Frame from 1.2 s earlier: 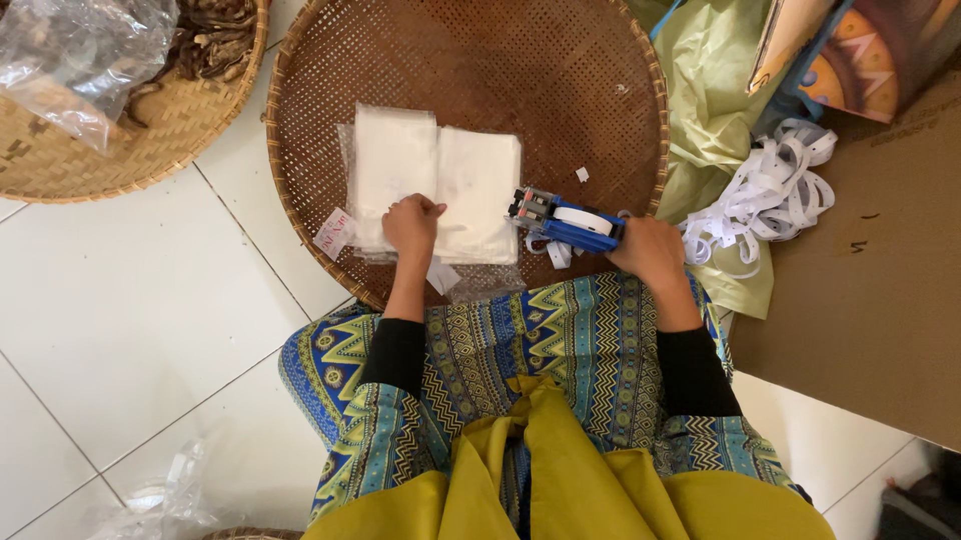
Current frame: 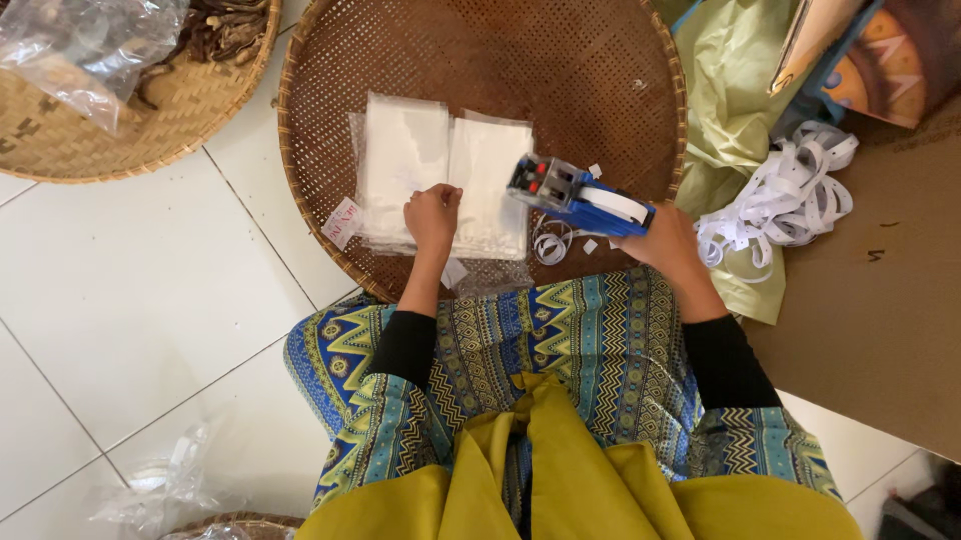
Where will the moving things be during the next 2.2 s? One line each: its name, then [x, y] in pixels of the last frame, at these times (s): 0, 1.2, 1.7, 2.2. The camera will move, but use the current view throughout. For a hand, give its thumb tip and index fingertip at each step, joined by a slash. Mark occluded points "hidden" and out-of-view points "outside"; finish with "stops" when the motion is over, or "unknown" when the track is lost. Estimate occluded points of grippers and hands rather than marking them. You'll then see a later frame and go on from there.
small clear plastic bag: [490, 183] [416, 163] [405, 165] [405, 159]
left hand: [458, 191]/[452, 195] [392, 170]/[389, 173] [393, 168]/[352, 157] [450, 192]/[436, 199]
right hand: [610, 235]/[621, 212] [623, 234]/[640, 222] stops

